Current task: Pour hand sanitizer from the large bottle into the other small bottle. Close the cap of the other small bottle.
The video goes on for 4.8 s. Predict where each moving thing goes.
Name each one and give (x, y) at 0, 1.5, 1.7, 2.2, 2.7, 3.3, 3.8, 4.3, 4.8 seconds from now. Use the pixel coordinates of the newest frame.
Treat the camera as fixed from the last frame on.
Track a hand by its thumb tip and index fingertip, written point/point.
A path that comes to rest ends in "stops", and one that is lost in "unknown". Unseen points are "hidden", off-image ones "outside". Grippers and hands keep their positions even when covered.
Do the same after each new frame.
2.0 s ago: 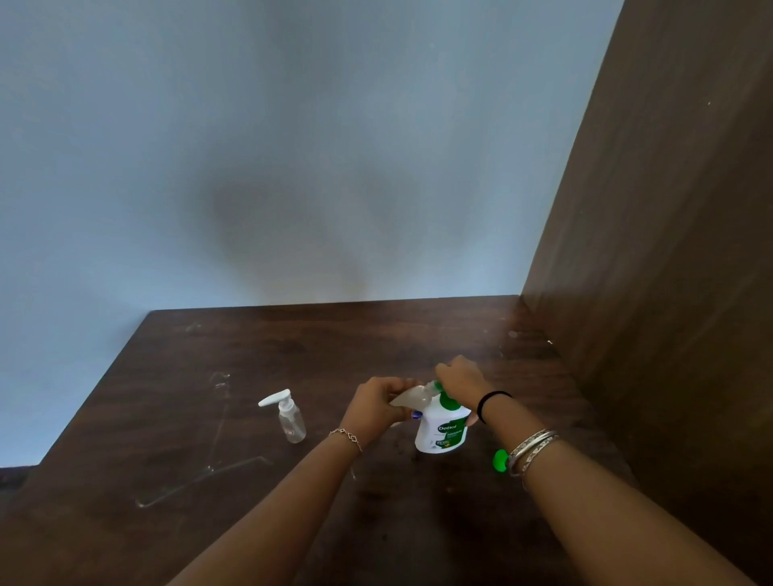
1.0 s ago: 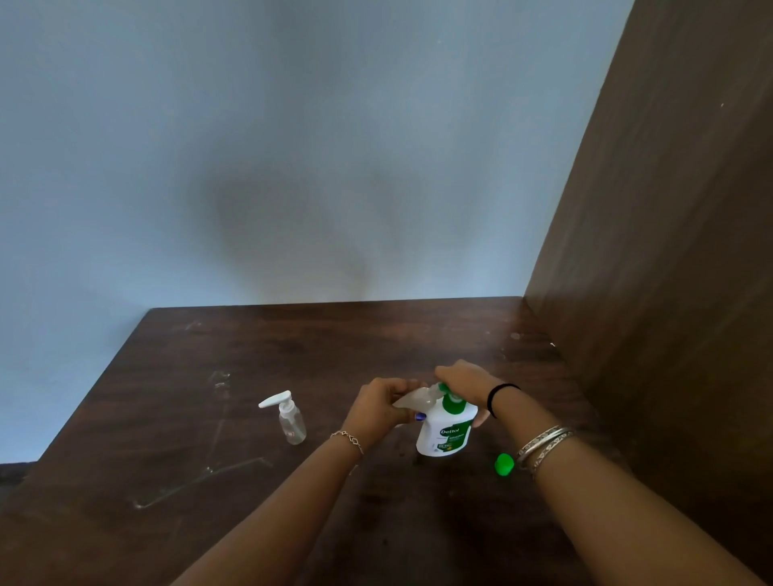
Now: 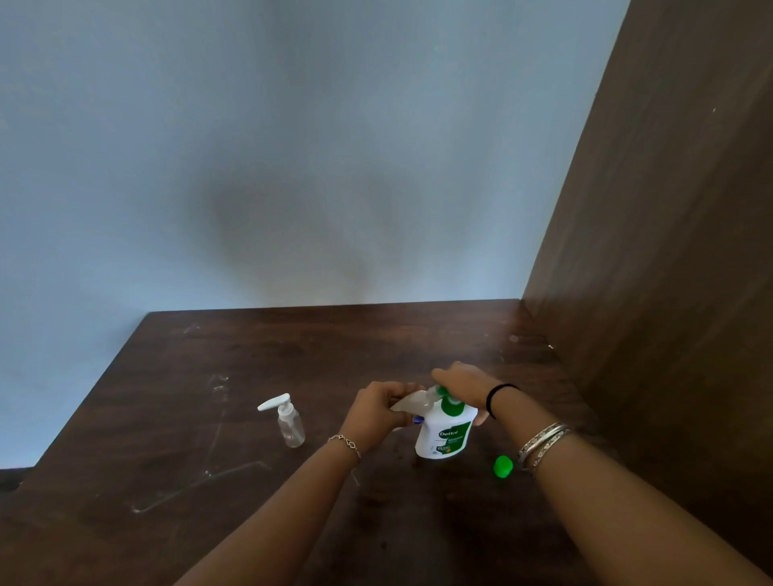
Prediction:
small clear oval bottle: (413, 402) (412, 403) (412, 404) (405, 416) (411, 441) (412, 395) (377, 375) (369, 380) (367, 385)
green bottle cap: (502, 466) (502, 466) (502, 466) (502, 466) (503, 463) (482, 331) (384, 334) (374, 345) (369, 350)
left hand: (420, 418)/(419, 384) (420, 419)/(418, 387) (418, 420)/(417, 387) (411, 430)/(408, 398) (419, 454)/(417, 419) (419, 406)/(414, 372) (385, 379)/(379, 345) (375, 383)/(371, 351) (373, 387)/(370, 355)
right hand: (434, 374)/(443, 390) (444, 373)/(447, 386) (439, 373)/(447, 389) (456, 351)/(449, 389) (486, 468)/(487, 443) (477, 338)/(471, 321) (384, 332)/(368, 322) (366, 321)/(369, 323) (371, 353)/(354, 343)

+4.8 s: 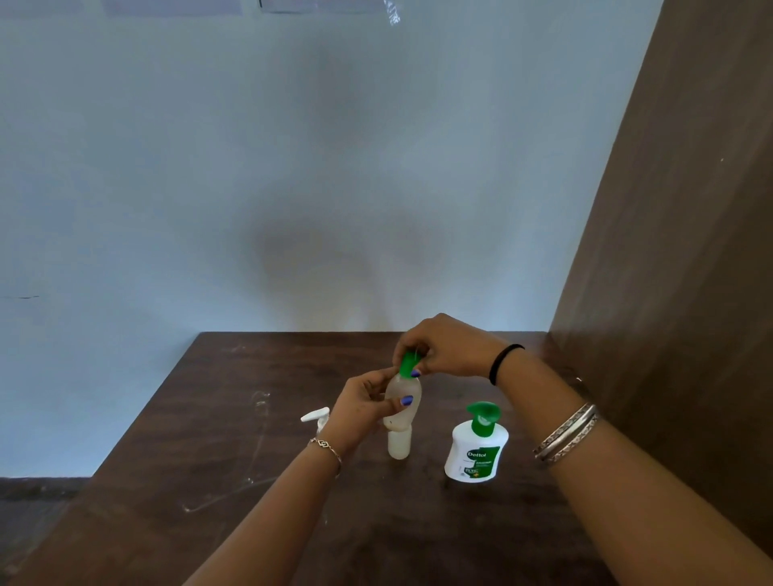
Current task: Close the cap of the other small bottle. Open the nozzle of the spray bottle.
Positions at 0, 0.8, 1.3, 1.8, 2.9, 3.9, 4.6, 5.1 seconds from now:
small clear oval bottle: (402, 400) (392, 398) (389, 399) (379, 404) (362, 440) stops
green bottle cap: (408, 364) (399, 358) (396, 366) (387, 376) (362, 412) stops
clear spray bottle: (321, 428) (321, 428) (321, 428) (321, 428) (321, 428) (326, 440) (368, 397) (444, 434)
white pump nozzle with tube: (319, 416) (319, 416) (319, 416) (319, 416) (319, 416) (322, 419) (364, 360) (435, 372)
left hand: (408, 400)/(406, 372) (398, 398)/(399, 378) (398, 403)/(389, 370) (392, 410)/(380, 382) (318, 449)/(309, 443) (333, 448)/(328, 427) (383, 395)/(373, 402) (462, 422)/(444, 424)
right hand: (408, 369)/(393, 359) (380, 360)/(402, 354) (380, 359)/(410, 375) (375, 365)/(400, 388) (350, 416)/(369, 407) (339, 399)/(368, 406) (348, 378)/(375, 373) (419, 387)/(422, 382)

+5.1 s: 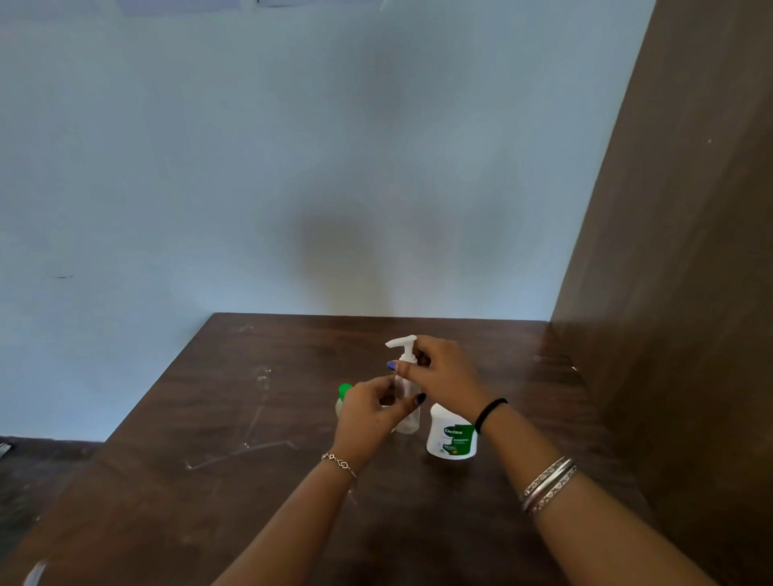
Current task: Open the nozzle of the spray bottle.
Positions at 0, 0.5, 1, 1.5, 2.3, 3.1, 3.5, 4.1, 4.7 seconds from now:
clear spray bottle: (408, 405) (424, 378) (397, 382) (395, 382) (387, 373) (392, 373) (397, 377) (407, 378) (432, 414)
white pump nozzle with tube: (406, 348) (425, 335) (399, 340) (398, 340) (388, 329) (408, 311) (420, 295) (469, 291) (524, 446)
left hand: (424, 394)/(413, 396) (439, 383)/(435, 372) (418, 394)/(411, 389) (419, 386)/(411, 382) (413, 374)/(406, 364) (421, 379)/(408, 373) (426, 384)/(413, 378) (438, 384)/(422, 379) (448, 418)/(443, 407)
right hand: (389, 361)/(395, 357) (408, 346)/(440, 355) (393, 352)/(392, 357) (389, 350)/(379, 339) (381, 344)/(399, 300) (403, 312)/(411, 282) (414, 287)/(435, 254) (469, 280)/(493, 260) (513, 435)/(528, 434)

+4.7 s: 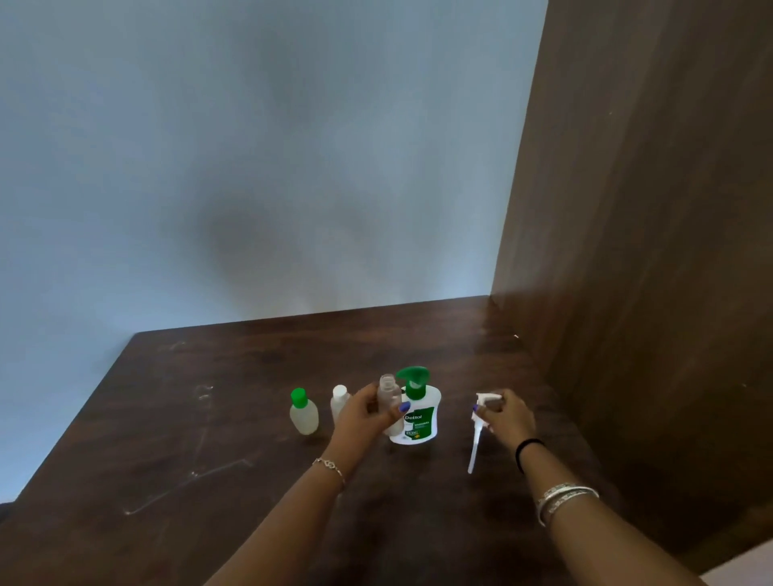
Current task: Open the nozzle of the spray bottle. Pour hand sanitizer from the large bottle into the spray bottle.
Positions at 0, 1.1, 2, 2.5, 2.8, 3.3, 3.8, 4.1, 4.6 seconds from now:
clear spray bottle: (390, 405) (378, 394) (383, 388) stops
white pump nozzle with tube: (481, 418) (445, 429) stops
left hand: (407, 405)/(400, 395) (392, 405)/(382, 376) (396, 397)/(386, 366) stops
right hand: (469, 409)/(483, 405) (400, 341)/(391, 362) (409, 367)/(409, 376) (406, 368)/(404, 380) (402, 367)/(403, 381) (401, 365)/(404, 375) (404, 362)/(406, 374) (399, 361)/(404, 373) (403, 367)/(407, 377)

